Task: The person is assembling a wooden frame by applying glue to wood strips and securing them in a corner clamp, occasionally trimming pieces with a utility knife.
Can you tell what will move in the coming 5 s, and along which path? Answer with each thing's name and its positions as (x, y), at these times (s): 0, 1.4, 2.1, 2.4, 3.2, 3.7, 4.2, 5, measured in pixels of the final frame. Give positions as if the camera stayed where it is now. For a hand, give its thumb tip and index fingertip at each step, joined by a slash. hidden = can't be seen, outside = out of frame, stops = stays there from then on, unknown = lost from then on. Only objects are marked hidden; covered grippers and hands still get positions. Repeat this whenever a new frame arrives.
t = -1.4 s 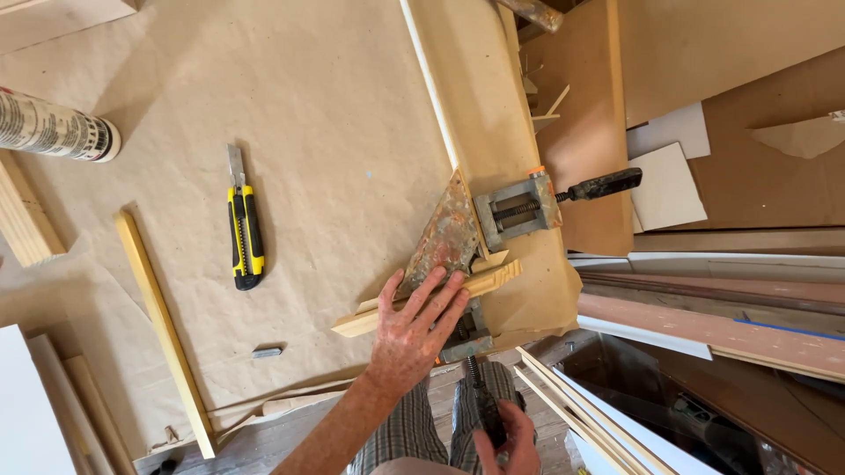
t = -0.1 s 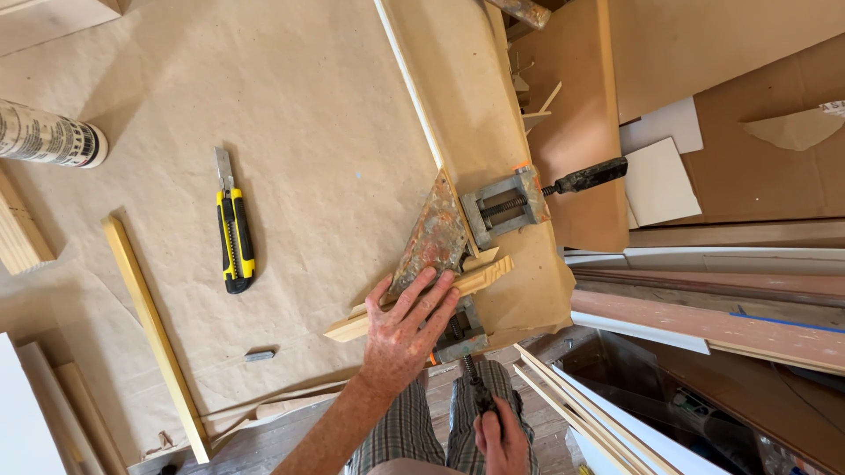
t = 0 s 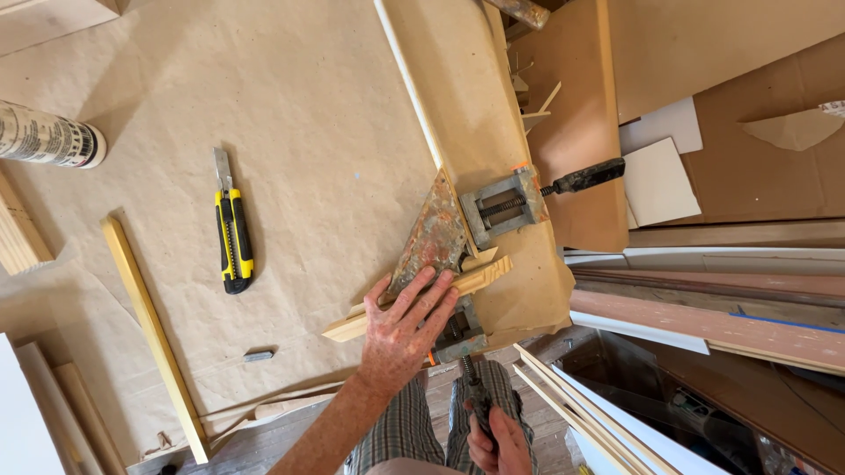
long white-edged wood strip: (417, 103) (431, 114) (429, 120) stops
black clamp screw handle: (589, 175) (589, 175) (589, 175) (589, 175) (595, 178) (594, 174) (594, 175) (575, 186)
left hand: (444, 300)/(457, 292) (475, 291)/(474, 254) (476, 280)/(476, 255) (476, 281)/(482, 250) (484, 294)/(480, 257) (478, 285)/(478, 254) (477, 282)/(477, 252) (477, 290)/(477, 257)
right hand: (493, 407)/(461, 404) (430, 118)/(432, 96) (432, 127)/(432, 116) (437, 126)/(436, 113) (589, 166)/(581, 186) (594, 170)/(595, 178) (582, 161)/(605, 194) (564, 197)/(577, 180)

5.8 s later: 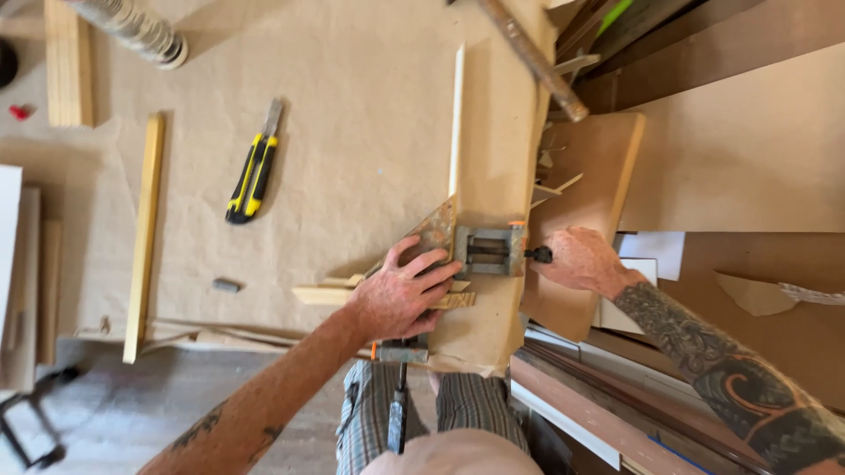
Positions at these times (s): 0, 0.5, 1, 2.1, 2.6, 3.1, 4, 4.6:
short mitered wood strip: (384, 298) (384, 296) (384, 297) (392, 304) (388, 302) (365, 298) (361, 298) (357, 299)
black clamp screw handle: (396, 425) (396, 425) (390, 406) hidden hidden hidden hidden hidden
black clamp screw handle: (545, 255) (570, 267) stops
left hand: (436, 309)/(445, 283) (438, 317)/(448, 283) (434, 318)/(446, 286) (431, 311)/(447, 287) (338, 285)/(347, 284) (329, 281)/(349, 279) (339, 287)/(358, 280) (338, 287)/(354, 274)
right hand: (535, 263)/(557, 266) (439, 398)/(412, 408) (368, 386)/(374, 438) (377, 348)/(459, 326) (383, 328)/(451, 308) (385, 322)/(425, 308) (390, 323)/(420, 308) (382, 328)/(418, 310)

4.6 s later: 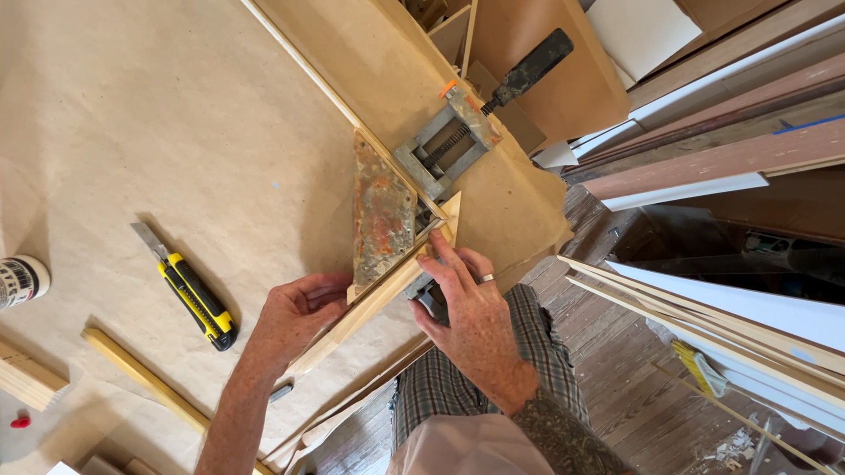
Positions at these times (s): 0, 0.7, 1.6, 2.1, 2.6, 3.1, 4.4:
left hand: (350, 306)/(355, 280) (349, 304)/(355, 281) (427, 291)/(444, 220) (418, 274)/(446, 213) (421, 277)/(443, 219) stops
right hand: (416, 304)/(424, 262) (417, 303)/(422, 261) (418, 312)/(426, 262) (421, 302)/(426, 258) (415, 300)/(427, 259) (465, 262)/(469, 205) (586, 246)/(607, 200)

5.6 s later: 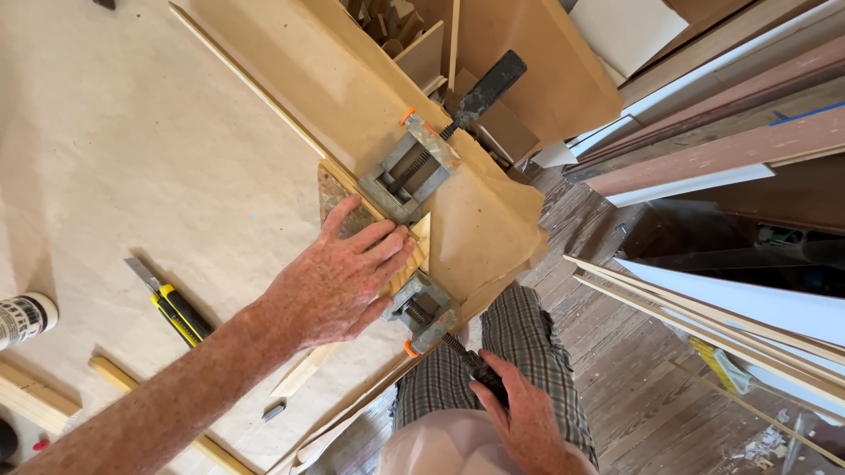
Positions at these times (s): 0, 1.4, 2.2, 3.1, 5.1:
black clamp screw handle: (487, 376) (478, 366) (477, 360) (483, 362) (506, 377)
left hand: (390, 306)/(407, 243) (387, 304)/(410, 244) (400, 301)/(413, 240) (427, 328)/(448, 262) outside/(148, 426)
right hand: (474, 390)/(481, 356) (451, 368)/(468, 371) (452, 365)/(488, 384) (459, 375)/(486, 385) outside/(89, 464)

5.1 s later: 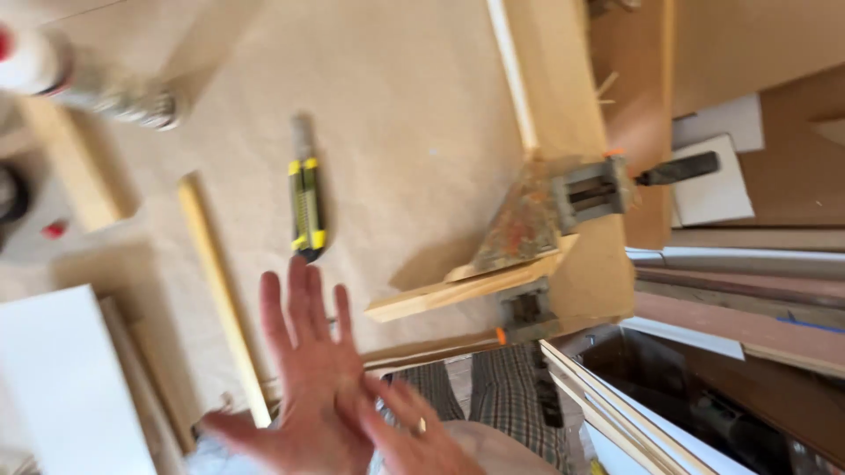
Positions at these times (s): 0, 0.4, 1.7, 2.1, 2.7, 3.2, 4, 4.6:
small gray strip of nails: (324, 325) (324, 325) (324, 325) (324, 340) outside outside outside outside
left hand: (301, 403)/(356, 270) outside (326, 375)/(294, 351) (340, 346)/(330, 334) outside outside outside outside
right hand: (219, 422)/(276, 273) outside/(377, 424) unknown

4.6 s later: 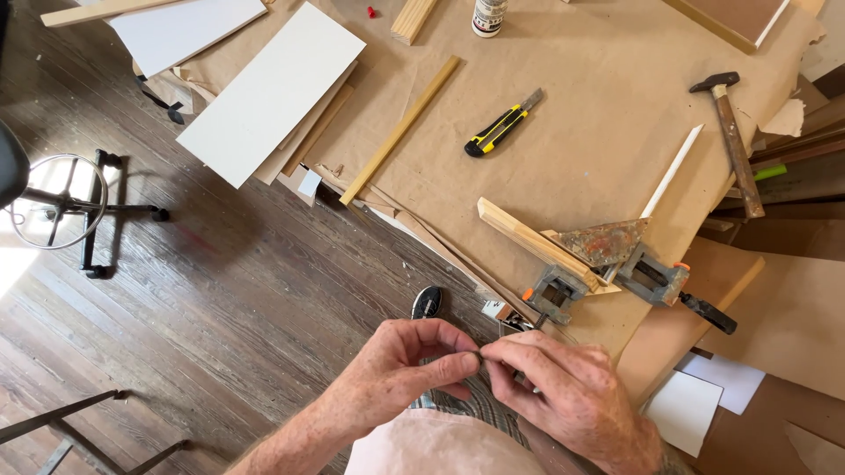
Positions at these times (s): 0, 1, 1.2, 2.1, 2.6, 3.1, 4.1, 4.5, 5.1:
small gray strip of nails: (477, 356) (489, 358) (494, 343) (456, 221) (444, 184) stops
wooden-handled hammer: (733, 139) (733, 139) (733, 139) (733, 139) (733, 139) (733, 139) (767, 166) outside (644, 348)
left hand: (474, 363)/(478, 361) (494, 360)/(493, 361) (495, 344)/(500, 344) (448, 198)/(453, 178) (603, 285)/(604, 281) (610, 282)/(604, 282) (611, 277)/(605, 281) (603, 288)/(599, 287) (596, 286)/(598, 284)
right hand: (491, 358)/(486, 349) (500, 370)/(495, 348) (499, 352)/(500, 334) (657, 313)/(661, 305) (619, 287)/(615, 281) (614, 287)/(615, 283) (761, 169)/(764, 156) (791, 407)/(815, 380) (644, 422)/(658, 382)

